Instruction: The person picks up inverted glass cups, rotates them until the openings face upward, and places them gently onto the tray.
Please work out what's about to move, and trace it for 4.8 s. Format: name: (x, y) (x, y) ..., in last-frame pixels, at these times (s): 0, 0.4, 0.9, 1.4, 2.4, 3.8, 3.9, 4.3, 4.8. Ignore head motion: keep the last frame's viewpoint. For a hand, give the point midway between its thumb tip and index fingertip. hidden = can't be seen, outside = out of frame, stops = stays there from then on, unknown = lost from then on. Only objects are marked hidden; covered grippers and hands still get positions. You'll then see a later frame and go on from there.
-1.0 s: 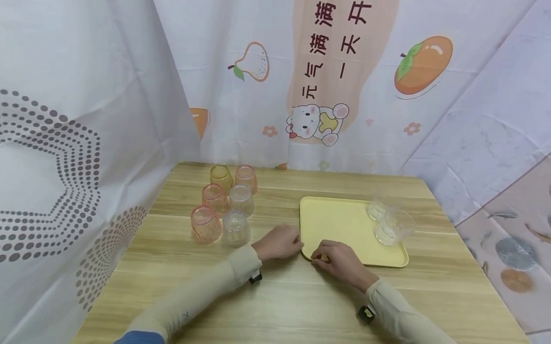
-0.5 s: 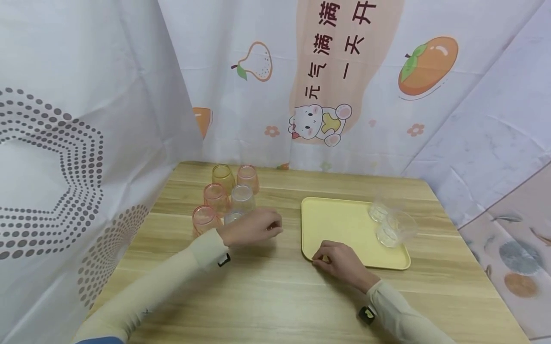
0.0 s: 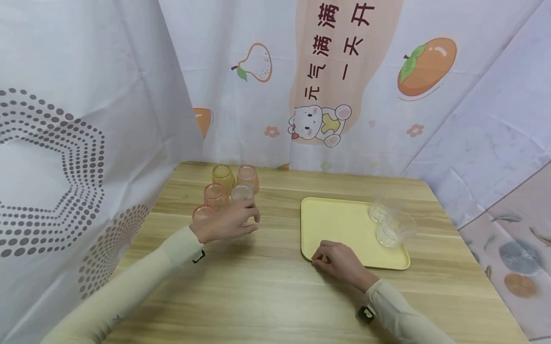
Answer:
clear glass cup: (237, 227) (239, 230) (238, 231) (237, 230) (247, 228) (269, 229) (271, 229) (279, 229) (288, 229)
left hand: (254, 227) (244, 224) (238, 226) (236, 228) (246, 224) (269, 225) (271, 225) (278, 226) (286, 223)
right hand: (312, 265) (311, 266) (311, 266) (310, 265) (311, 265) (311, 266) (311, 266) (310, 261) (308, 246)

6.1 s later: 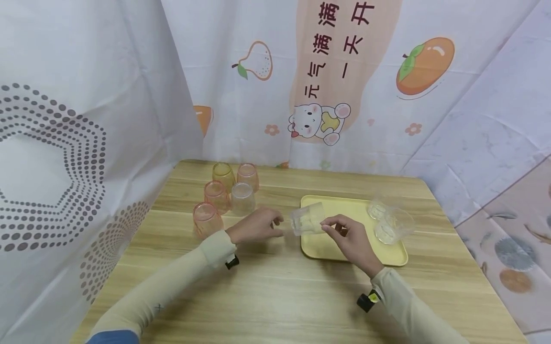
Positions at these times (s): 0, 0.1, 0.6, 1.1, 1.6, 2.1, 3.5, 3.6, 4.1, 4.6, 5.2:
clear glass cup: (308, 220) (310, 219) (319, 217) (330, 216) (342, 220) (360, 229) (374, 242) stops
left hand: (283, 230) (282, 232) (289, 241) (292, 248) stops
right hand: (322, 228) (323, 228) (333, 227) (344, 227) (355, 232) (373, 241) (381, 255) (380, 255) (377, 247) (362, 245) (335, 248)

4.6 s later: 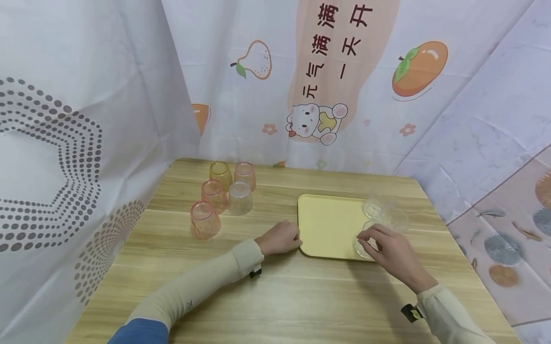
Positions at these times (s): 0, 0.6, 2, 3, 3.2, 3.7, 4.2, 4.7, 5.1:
left hand: (294, 246) (294, 245) (293, 244) (249, 208) (238, 207) (219, 210) (209, 212) (205, 217) (204, 217)
right hand: (360, 244) (333, 247) (307, 258) stops

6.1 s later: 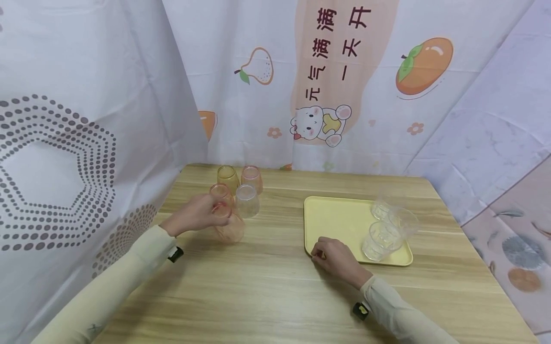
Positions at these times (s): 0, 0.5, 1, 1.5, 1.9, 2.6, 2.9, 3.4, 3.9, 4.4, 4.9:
pink glass cup: (227, 225) (239, 225) (251, 225) (264, 224) (271, 224) (282, 226) (283, 228) (286, 230) (290, 225) (305, 213) (321, 201)
left hand: (223, 218) (231, 220) (247, 219) (256, 219) (265, 217) (270, 220) (272, 224) (271, 229) (277, 230) (280, 235) (289, 245)
right hand: (312, 261) (312, 261) (312, 261) (310, 260) (306, 253) (300, 244) (299, 240) (301, 236) (306, 231) (317, 218) (330, 208)

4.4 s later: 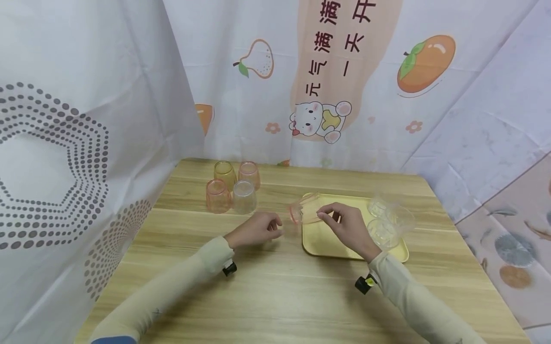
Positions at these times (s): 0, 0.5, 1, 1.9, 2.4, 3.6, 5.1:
pink glass cup: (306, 211) (322, 199) (335, 195) (349, 196) (354, 198) (359, 197) (359, 197)
left hand: (279, 232) (288, 243) (296, 247) (297, 248) (298, 250) stops
right hand: (317, 216) (331, 206) (343, 201) (358, 200) (362, 205) (355, 205) (313, 252)

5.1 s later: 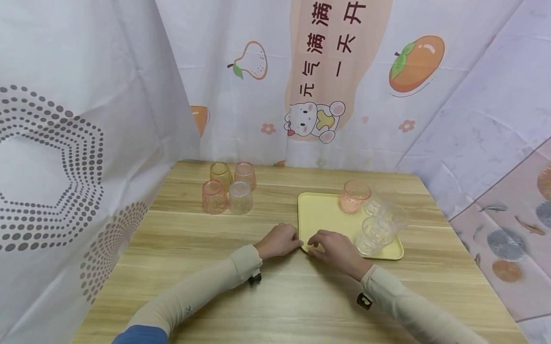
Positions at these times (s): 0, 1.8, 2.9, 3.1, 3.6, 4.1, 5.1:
clear glass cup: (240, 197) (240, 197) (243, 198) (243, 197) (247, 198) (253, 201) (268, 214)

